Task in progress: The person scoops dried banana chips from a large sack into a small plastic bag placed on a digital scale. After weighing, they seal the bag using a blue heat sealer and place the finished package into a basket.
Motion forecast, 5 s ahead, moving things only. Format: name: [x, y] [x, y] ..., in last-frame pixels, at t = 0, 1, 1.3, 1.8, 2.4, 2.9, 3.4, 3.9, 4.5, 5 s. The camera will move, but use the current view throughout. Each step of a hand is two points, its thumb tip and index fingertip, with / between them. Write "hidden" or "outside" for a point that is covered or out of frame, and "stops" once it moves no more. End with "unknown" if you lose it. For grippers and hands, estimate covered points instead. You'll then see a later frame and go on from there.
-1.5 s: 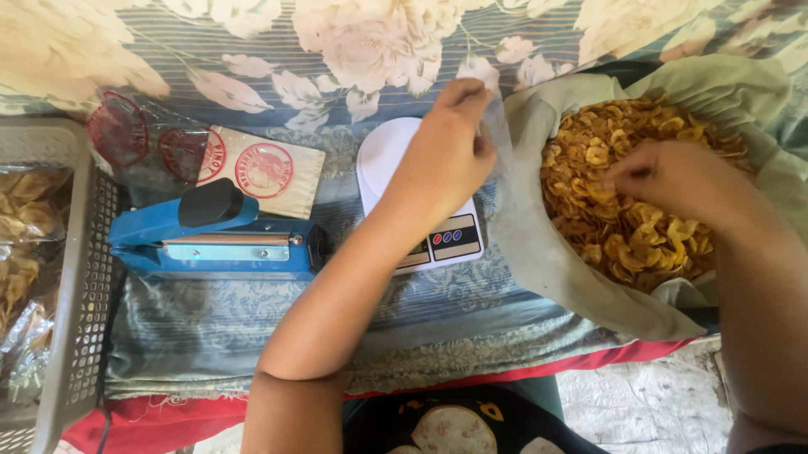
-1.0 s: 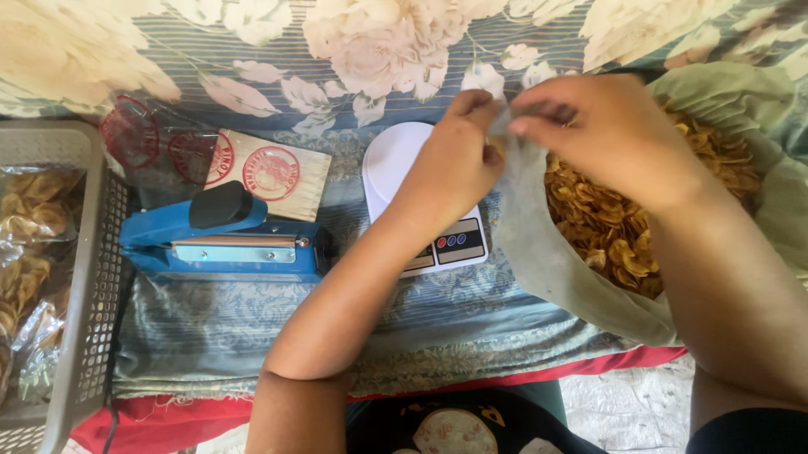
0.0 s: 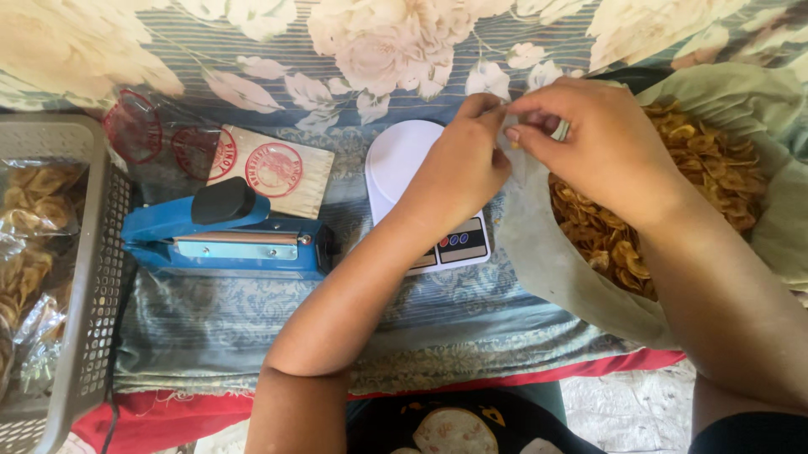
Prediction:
small clear plastic bag: [513, 141] [508, 139] [509, 136] [508, 139] [504, 140] [500, 135] [505, 136] [504, 134] [494, 130] [513, 141]
left hand: [498, 155]/[509, 111] [492, 154]/[501, 103] [491, 151]/[502, 102] [492, 156]/[500, 106] [496, 148]/[501, 107] [493, 142]/[495, 100] [493, 151]/[497, 107] [490, 152]/[498, 115] [481, 135]/[483, 88] [496, 153]/[507, 105]
right hand: [522, 134]/[518, 110] [637, 169]/[635, 162] [615, 187]/[616, 166] [619, 151]/[617, 142] [541, 133]/[549, 110] [623, 180]/[623, 174] [612, 184]/[615, 181] [510, 133]/[507, 104] [640, 190]/[636, 183] [519, 129]/[514, 101]

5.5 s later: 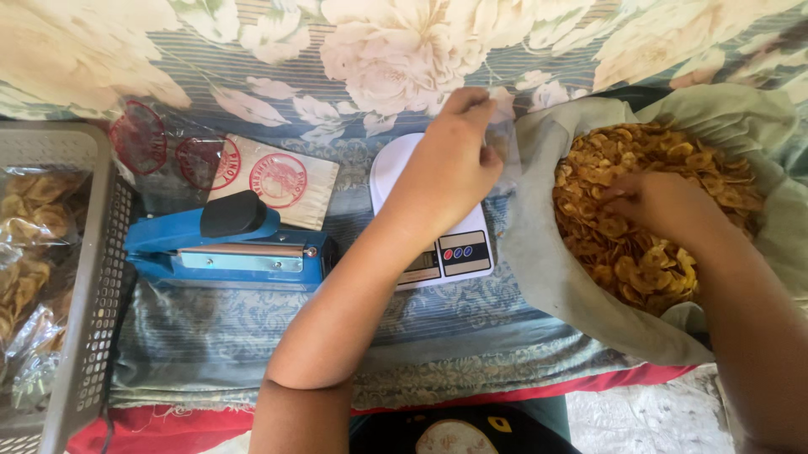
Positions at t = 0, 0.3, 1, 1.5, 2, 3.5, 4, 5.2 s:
small clear plastic bag: [505, 145] [514, 152] [514, 156] [507, 143] [520, 159] [510, 151] [502, 149] [509, 152]
left hand: [490, 147]/[495, 101] [502, 160]/[509, 120] [501, 164]/[506, 134] [486, 150]/[498, 102] [507, 168]/[512, 126] [502, 161]/[510, 128] [483, 156]/[488, 111] [490, 162]/[500, 115]
right hand: [611, 210]/[609, 197] [613, 185]/[606, 175] [513, 133]/[505, 108] [590, 204]/[598, 194] [541, 153]/[555, 150] [542, 145]/[545, 127] [594, 212]/[592, 204] [566, 147]/[569, 138]

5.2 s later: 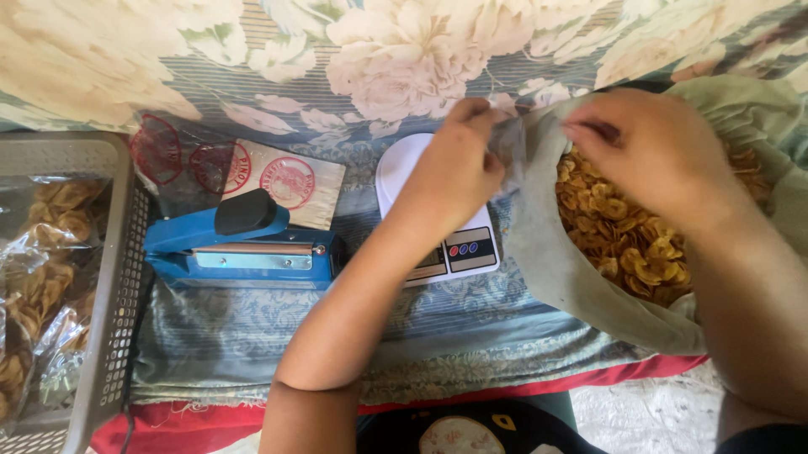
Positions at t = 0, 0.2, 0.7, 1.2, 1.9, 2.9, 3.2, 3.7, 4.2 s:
left hand: [490, 159]/[499, 113] [482, 151]/[491, 104] [500, 165]/[507, 123] [495, 164]/[503, 115] [505, 164]/[511, 117] [475, 143]/[479, 94] [478, 152]/[483, 102] [487, 158]/[494, 113] [498, 164]/[507, 118]
right hand: [567, 143]/[569, 133] [605, 197]/[617, 192] [604, 167]/[590, 154] [602, 156]/[602, 144] [607, 157]/[612, 150] [599, 205]/[598, 195] [571, 203]/[573, 191] [594, 193]/[597, 181] [584, 176]/[584, 170]

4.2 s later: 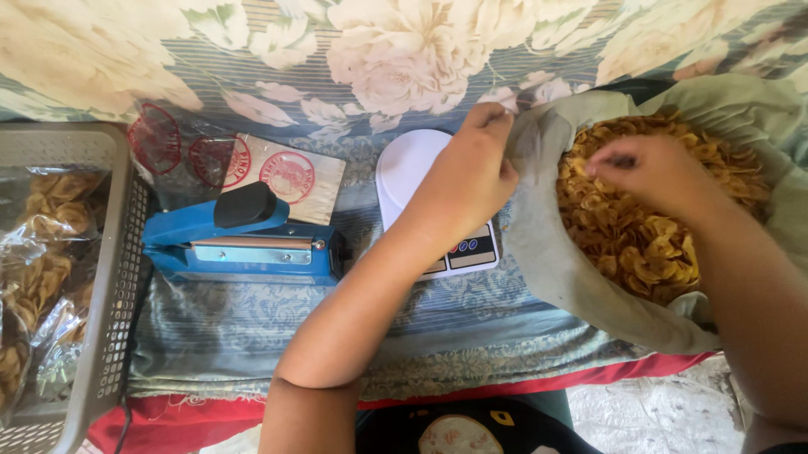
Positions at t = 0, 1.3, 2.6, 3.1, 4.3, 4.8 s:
right hand: [587, 176]/[588, 171] [587, 157]/[578, 145] [629, 136]/[612, 125] [557, 141]/[548, 119] [601, 183]/[606, 166] [604, 141]/[603, 128]

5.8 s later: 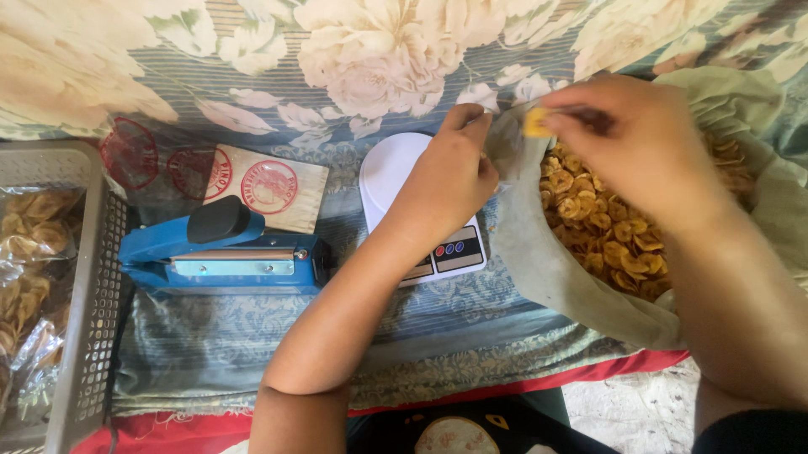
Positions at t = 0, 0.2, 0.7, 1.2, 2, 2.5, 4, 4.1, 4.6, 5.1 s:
small clear plastic bag: [505, 145] [504, 145] [489, 135] [494, 144] [494, 137] [493, 137] [492, 140] [492, 139] [498, 143] [494, 135]
left hand: [481, 162]/[490, 116] [481, 156]/[489, 114] [465, 146]/[471, 95] [471, 154]/[479, 104] [473, 157]/[476, 104] [473, 155]/[474, 100] [473, 159]/[474, 106] [474, 162]/[474, 109] [480, 161]/[483, 108] [470, 153]/[473, 98]
right hand: [552, 126]/[549, 105] [537, 129]/[537, 104] [610, 182]/[610, 176] [518, 119]/[517, 96] [611, 186]/[600, 170] [606, 191]/[602, 181] [580, 166]/[573, 151] [584, 160]/[576, 147] [559, 116]/[547, 98] [567, 155]/[567, 142]

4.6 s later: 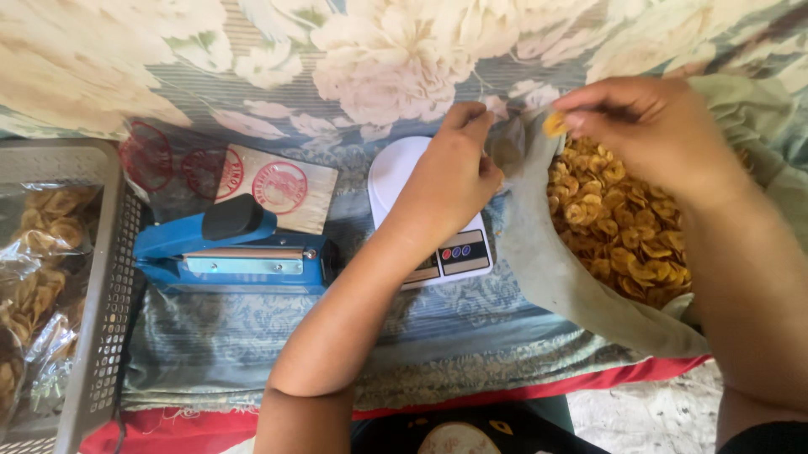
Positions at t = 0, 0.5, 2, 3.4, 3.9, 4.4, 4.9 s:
small clear plastic bag: [506, 146] [503, 138] [498, 141] [507, 143] [472, 137] [489, 141] [510, 146]
left hand: [488, 163]/[492, 111] [479, 155]/[483, 101] [475, 153]/[483, 103] [493, 162]/[495, 114] [457, 135]/[455, 86] [473, 149]/[474, 101] [496, 164]/[501, 115]
right hand: [568, 120]/[556, 102] [575, 159]/[575, 145] [564, 171]/[562, 160] [572, 135]/[569, 124] [572, 195]/[563, 173] [604, 173]/[596, 169] [575, 120]/[572, 103]

